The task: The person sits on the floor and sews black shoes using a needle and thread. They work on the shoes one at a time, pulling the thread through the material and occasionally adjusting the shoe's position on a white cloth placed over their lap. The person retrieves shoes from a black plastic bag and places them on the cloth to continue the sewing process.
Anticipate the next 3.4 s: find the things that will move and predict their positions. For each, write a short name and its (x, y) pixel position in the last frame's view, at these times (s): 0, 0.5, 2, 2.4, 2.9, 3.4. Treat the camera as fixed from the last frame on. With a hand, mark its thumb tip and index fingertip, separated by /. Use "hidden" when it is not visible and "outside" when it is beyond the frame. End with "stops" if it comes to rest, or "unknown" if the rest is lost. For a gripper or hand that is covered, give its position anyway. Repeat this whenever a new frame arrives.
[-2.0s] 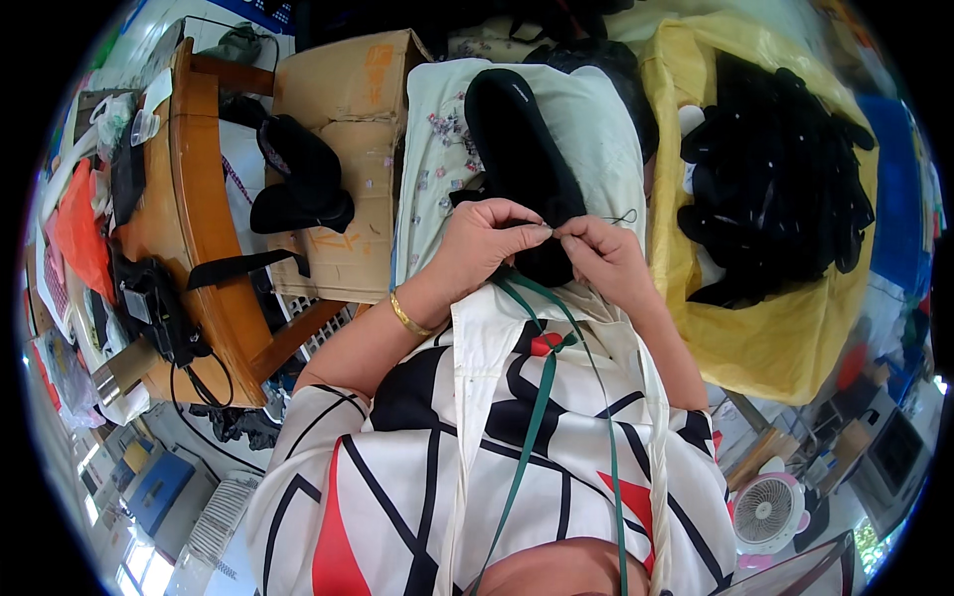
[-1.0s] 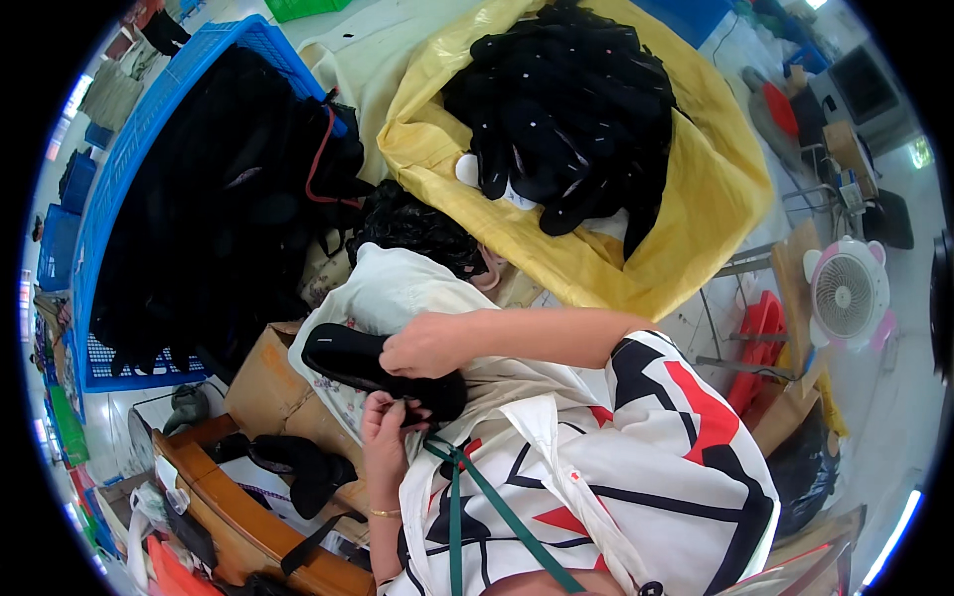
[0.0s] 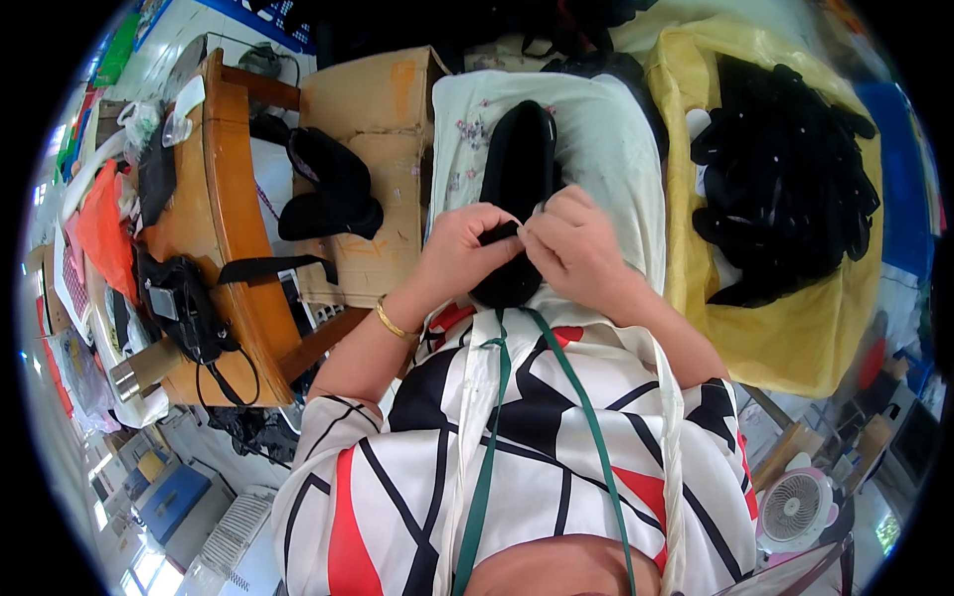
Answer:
needle with black thread: (523, 225) (677, 219) (516, 252) hidden hidden hidden
left hand: (518, 240)/(515, 229) (499, 271)/(504, 258) (496, 284)/(506, 264) (489, 290)/(506, 268) (472, 262)/(483, 250) (485, 261)/(501, 252)
right hand: (528, 229)/(532, 228) (745, 179)/(726, 182) (538, 257)/(527, 248) (508, 247)/(515, 238) (650, 167)/(653, 151) (633, 149)/(629, 143)

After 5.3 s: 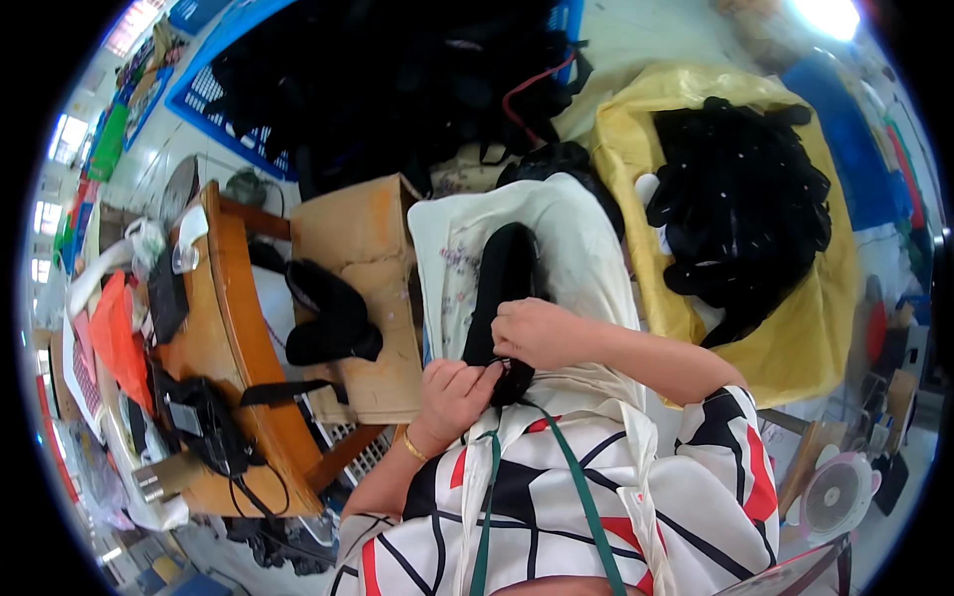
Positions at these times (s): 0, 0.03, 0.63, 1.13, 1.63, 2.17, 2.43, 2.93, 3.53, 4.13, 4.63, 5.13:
needle with black thread: hidden hidden hidden (492, 325) (549, 300) (523, 313) (516, 352) (513, 355) (513, 357) hidden hidden hidden
left hand: (491, 377)/(500, 362) (491, 377)/(498, 362) (482, 381)/(492, 365) (496, 369)/(495, 356) (505, 363)/(502, 352) (505, 364)/(501, 352) (500, 367)/(497, 356) (490, 370)/(495, 359) (484, 375)/(494, 361) (483, 375)/(490, 363) (471, 366)/(467, 352) (472, 366)/(474, 350)
right hand: (502, 351)/(509, 342) (502, 354)/(509, 345) (511, 359)/(513, 345) (479, 320)/(486, 317) (544, 253)/(539, 264) (537, 310)/(528, 309) (534, 355)/(526, 351) (536, 362)/(532, 357) (526, 363)/(525, 356) (521, 370)/(522, 363) (497, 362)/(503, 352) (490, 347)/(493, 342)

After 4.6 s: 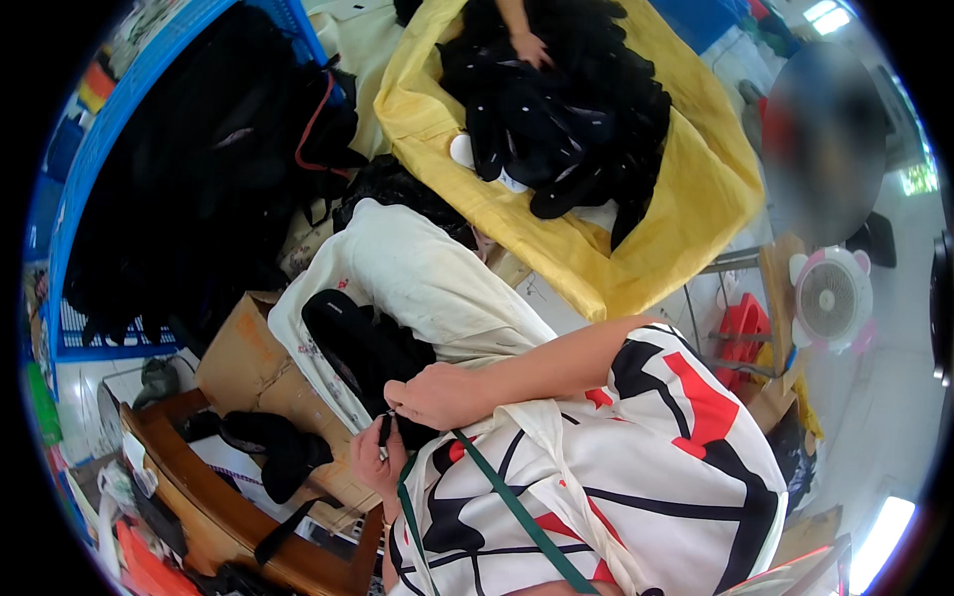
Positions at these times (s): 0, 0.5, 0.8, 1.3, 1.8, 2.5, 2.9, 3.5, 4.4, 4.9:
black cloth shoe: (367, 362) (368, 357) (372, 366) (376, 362) (370, 358) (375, 366) (377, 366) (383, 362) (361, 393) (362, 379)
needle with black thread: hidden hidden hidden hidden hidden (343, 297) (357, 292) (425, 231) (464, 228) (373, 302)
left hand: (394, 425)/(381, 417) (395, 425)/(384, 412) (394, 420)/(383, 411) (394, 417)/(386, 405) (405, 427)/(396, 413) (411, 422)/(400, 409) (410, 418)/(404, 410) (415, 421)/(384, 430) (289, 346)/(282, 334) (311, 355)/(306, 381)
right hand: (406, 414)/(407, 401) (390, 406)/(391, 399) (414, 316)/(410, 299) (456, 262)/(454, 258) (387, 415)/(389, 409) (293, 223)/(279, 253) (287, 133)/(252, 181) (431, 147)/(417, 154) (488, 158)/(475, 164) (380, 301)/(376, 289)

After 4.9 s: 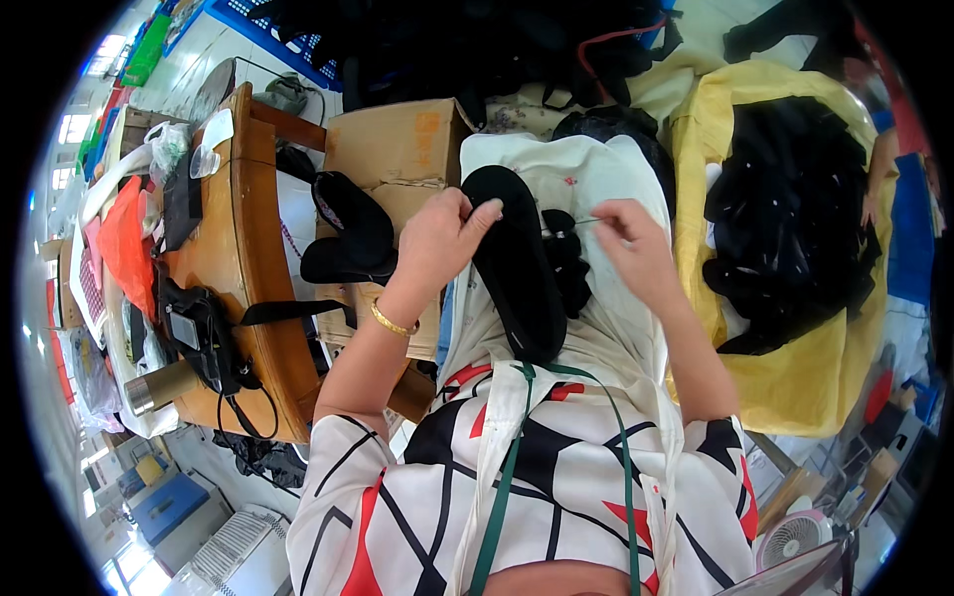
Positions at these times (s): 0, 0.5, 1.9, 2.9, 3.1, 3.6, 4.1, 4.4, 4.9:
needle with black thread: (590, 221) (557, 207) (613, 256) (506, 230) (504, 229) (504, 228) (504, 223) (503, 211) (541, 190)
left hand: (496, 206)/(461, 219) (492, 203)/(489, 221) (515, 211)/(487, 207) (489, 214)/(485, 225) stops
right hand: (599, 226)/(601, 214) (557, 204)/(566, 208) (631, 254)/(623, 251) (518, 243)/(519, 236) (511, 238)/(517, 232) (521, 236)/(518, 231) (512, 228)/(517, 221) (512, 214)/(516, 209) (545, 172)/(540, 178)

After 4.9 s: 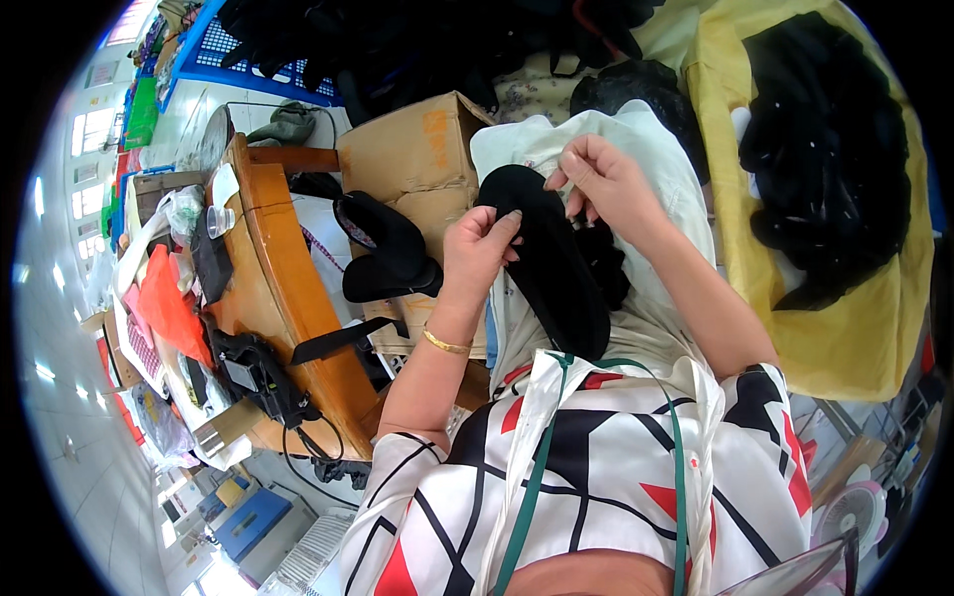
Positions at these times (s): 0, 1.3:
left hand: (518, 214)/(514, 230) (493, 218)/(480, 220)
right hand: (558, 162)/(555, 169) (577, 209)/(579, 203)

